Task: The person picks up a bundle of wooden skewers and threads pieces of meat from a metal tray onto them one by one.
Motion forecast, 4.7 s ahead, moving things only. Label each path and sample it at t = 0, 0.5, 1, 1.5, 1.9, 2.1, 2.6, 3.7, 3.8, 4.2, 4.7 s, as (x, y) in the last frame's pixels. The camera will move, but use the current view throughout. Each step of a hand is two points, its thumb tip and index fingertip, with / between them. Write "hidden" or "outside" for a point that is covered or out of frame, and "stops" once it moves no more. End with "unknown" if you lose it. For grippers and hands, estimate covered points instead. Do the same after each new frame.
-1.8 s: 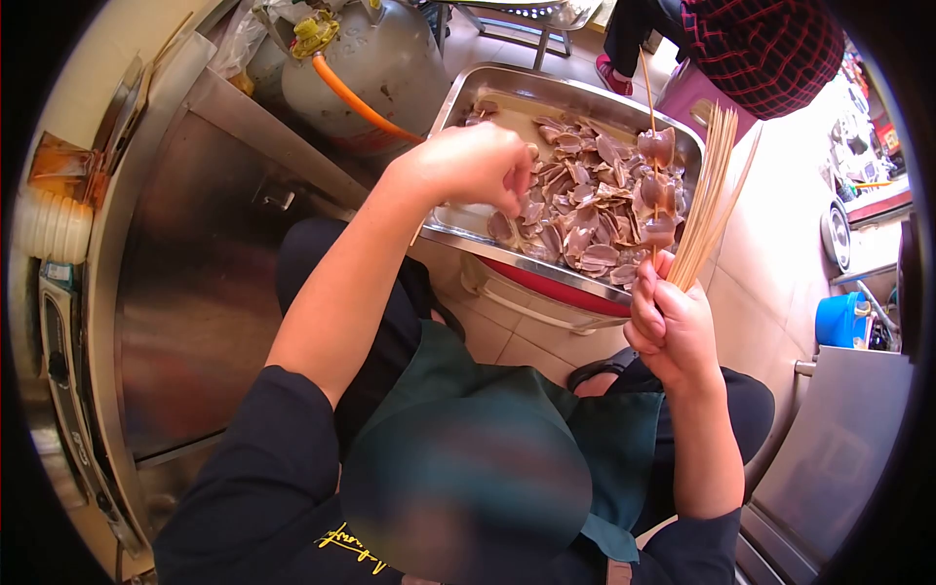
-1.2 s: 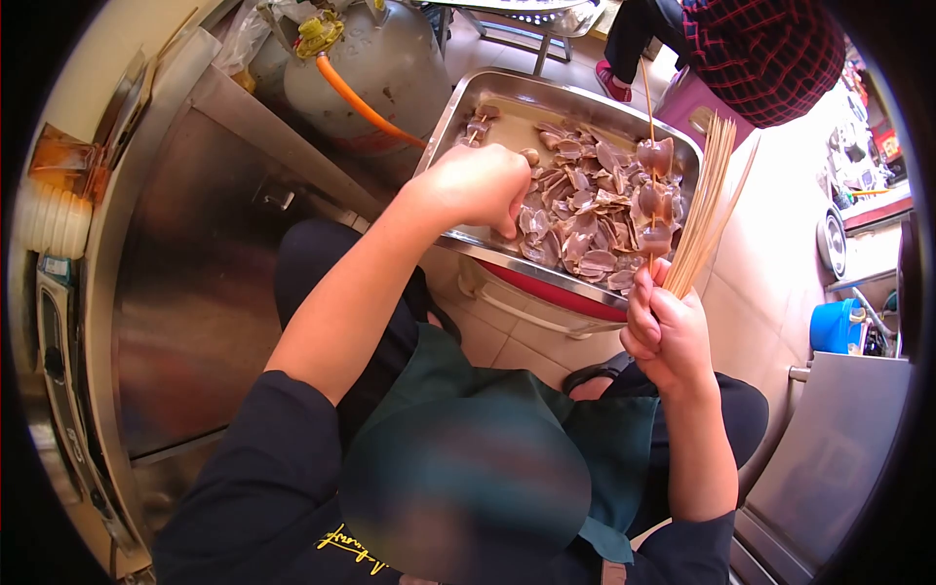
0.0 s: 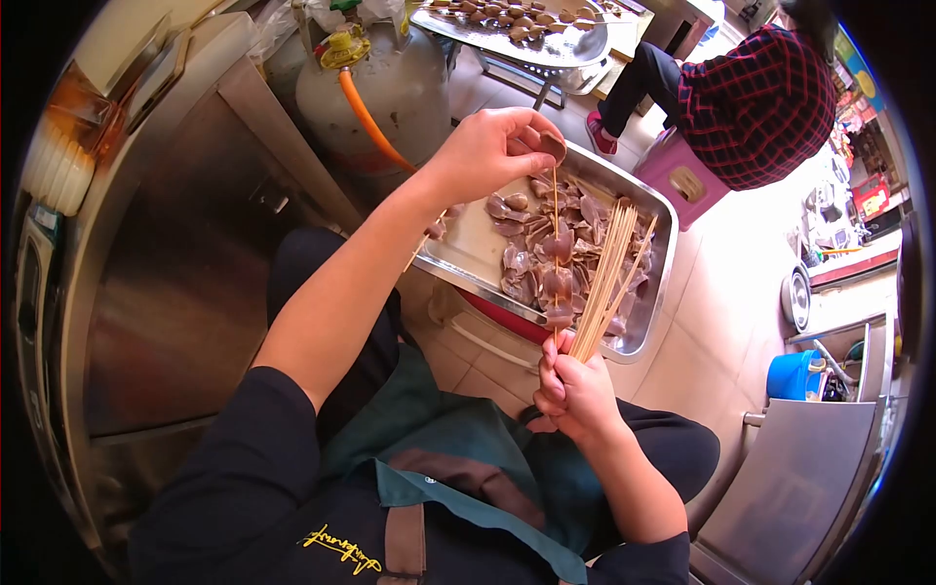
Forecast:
bundle of wooden skewers: (605, 282) (605, 285) (607, 287) (616, 279) (618, 275) (619, 277) (618, 277) (635, 277) (653, 274) (663, 274) (662, 273)
wooden skewer loaded with meat: (557, 256) (558, 257) (564, 258) (563, 254) (560, 251) (561, 253) (569, 251) (594, 238) (611, 240) (626, 237) (622, 238)
rounded slice of meat: (550, 148) (559, 154) (563, 168) (561, 162) (556, 156) (560, 157) (572, 163) (599, 190) (618, 189) (635, 188) (630, 188)
left hand: (551, 161)/(555, 145) (554, 161)/(556, 150) (561, 169)/(565, 163) (567, 142)/(569, 144) (554, 134)/(562, 137) (559, 135)/(567, 140) (570, 143)/(576, 150) (567, 174)/(565, 179) (527, 187)/(532, 178) (515, 217)/(522, 198) (509, 230)/(511, 214)
right hand: (548, 364)/(552, 357) (547, 366)/(552, 359) (550, 365)/(556, 358) (556, 359)/(557, 355) (555, 356)/(555, 353) (554, 355)/(556, 353) (558, 356)/(557, 353) (571, 349)/(577, 344) (584, 346)/(592, 342) (598, 338)/(606, 337) (594, 341)/(601, 339)

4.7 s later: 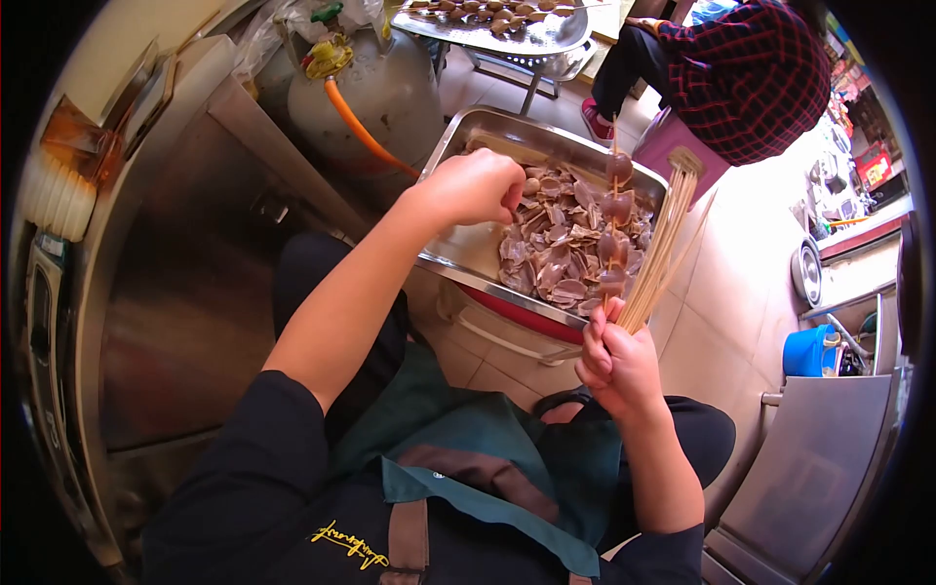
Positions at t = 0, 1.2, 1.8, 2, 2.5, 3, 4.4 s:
bundle of wooden skewers: (658, 252) (608, 265) (613, 261) (609, 261) (606, 261) (606, 262) (470, 167)
wooden skewer loaded with meat: (614, 219) (555, 235) (556, 232) (553, 232) (551, 234) (554, 235) (453, 187)
rounded slice of meat: (619, 168) (548, 193) (550, 190) (546, 192) (544, 195) (547, 196) hidden
left hand: (503, 221)/(504, 204) (534, 133)/(539, 129) (528, 127)/(536, 133) (526, 129)/(534, 137) (525, 138)/(532, 146) (536, 147)/(540, 155) (463, 113)/(467, 109)
right hand: (594, 325)/(601, 323) (559, 350)/(560, 344) (559, 348)/(561, 344) (558, 350)/(560, 346) (555, 351)/(559, 350) (554, 349)/(558, 348) (425, 243)/(413, 223)

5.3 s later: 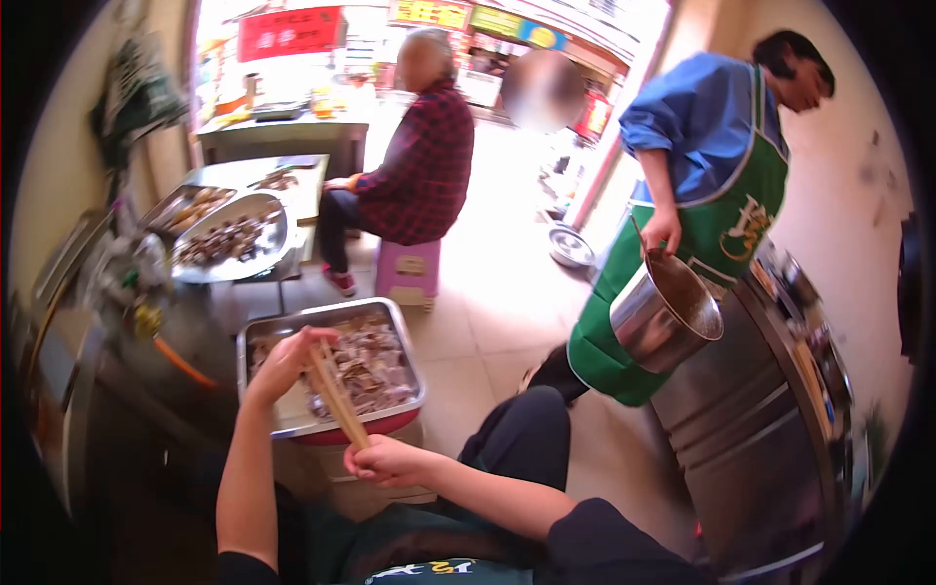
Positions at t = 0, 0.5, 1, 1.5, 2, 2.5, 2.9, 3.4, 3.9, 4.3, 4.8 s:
bundle of wooden skewers: (336, 399) (364, 402) (564, 357) (410, 325) (417, 315) (430, 309) (424, 315) (420, 323) (415, 325) (415, 331) (398, 343)
thin slice of meat: hidden hidden hidden hidden hidden (345, 334) (344, 323) (325, 334) (332, 357) stops
single bare wooden skewer: hidden hidden hidden hidden hidden hidden hidden hidden hidden (393, 352) (372, 357)
left hand: (310, 330)/(332, 340) (348, 345)/(358, 345) (321, 340)/(322, 332) (316, 363)/(317, 355) (354, 343)/(361, 337) (350, 337)/(344, 332) (354, 333)/(348, 328) (332, 340)/(329, 335) (340, 366)/(331, 357) (329, 359)/(326, 351) (337, 356)/(329, 354)
right hand: (356, 463)/(355, 468) (375, 464)/(379, 471) (544, 381)/(537, 391) (440, 363)/(438, 364) (446, 351)/(442, 358) (457, 349)/(453, 354) (457, 353)/(452, 359) (455, 360)/(450, 362) (447, 366)/(437, 357) (435, 385)/(424, 375) (417, 400)/(407, 388)

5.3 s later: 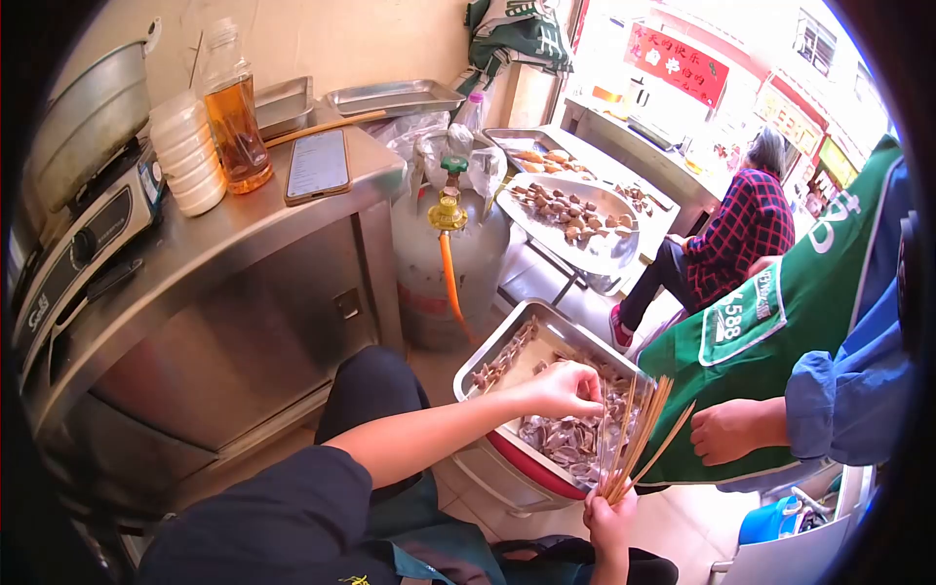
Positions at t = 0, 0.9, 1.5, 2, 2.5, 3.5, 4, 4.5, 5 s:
bundle of wooden skewers: (638, 440) (654, 444) (649, 447) (650, 452) (629, 446) (612, 448) (607, 451) (610, 451) (615, 449)
thin slice of meat: (601, 405) (594, 400) (594, 391) (596, 390) (598, 386) (605, 367) (607, 377) (607, 385) (607, 389)
single bare wooden skewer: (601, 446) (596, 444) (591, 440) (592, 437) (592, 436) (587, 430) (585, 433) stops
left hand: (595, 412)/(589, 403) (583, 404)/(596, 407) (594, 395)/(593, 388) (591, 395)/(600, 391) (595, 386)/(599, 382) (600, 369)/(606, 365) (601, 372)/(609, 369) (597, 381)/(606, 379) (603, 391)/(612, 383)
right hand: (598, 498)/(604, 487) (590, 496)/(602, 482) (583, 496)/(591, 484) (587, 493)/(595, 483) (572, 497)/(579, 485) (560, 500)/(567, 493) stops

